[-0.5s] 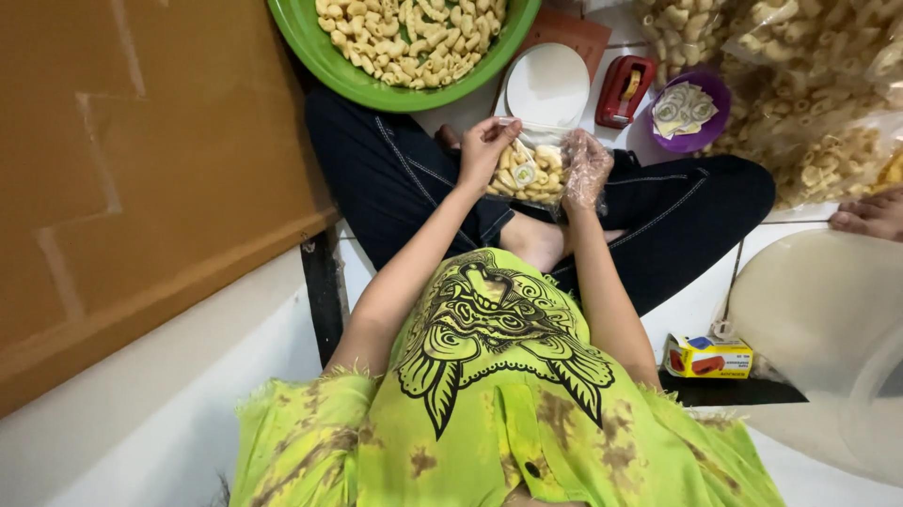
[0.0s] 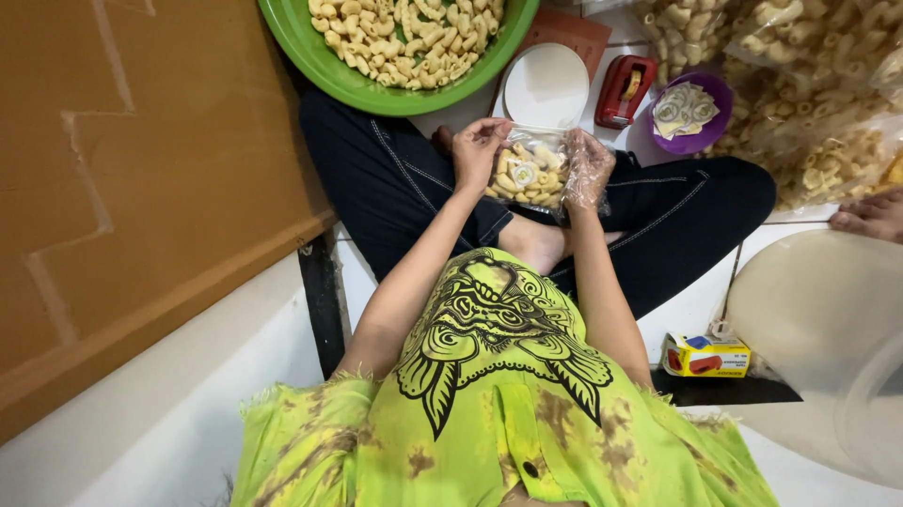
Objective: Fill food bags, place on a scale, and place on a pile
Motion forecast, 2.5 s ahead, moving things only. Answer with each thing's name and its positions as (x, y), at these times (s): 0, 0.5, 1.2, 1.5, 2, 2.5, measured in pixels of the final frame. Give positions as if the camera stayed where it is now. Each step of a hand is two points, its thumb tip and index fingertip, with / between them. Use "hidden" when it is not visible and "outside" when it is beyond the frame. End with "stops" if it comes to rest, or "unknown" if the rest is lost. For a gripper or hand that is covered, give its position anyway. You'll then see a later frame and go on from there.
left hand: (511, 121)/(507, 119) (507, 121)/(504, 119) (507, 120)/(504, 120) (508, 121)/(504, 120) (504, 126)/(500, 113) (461, 145)/(459, 124)

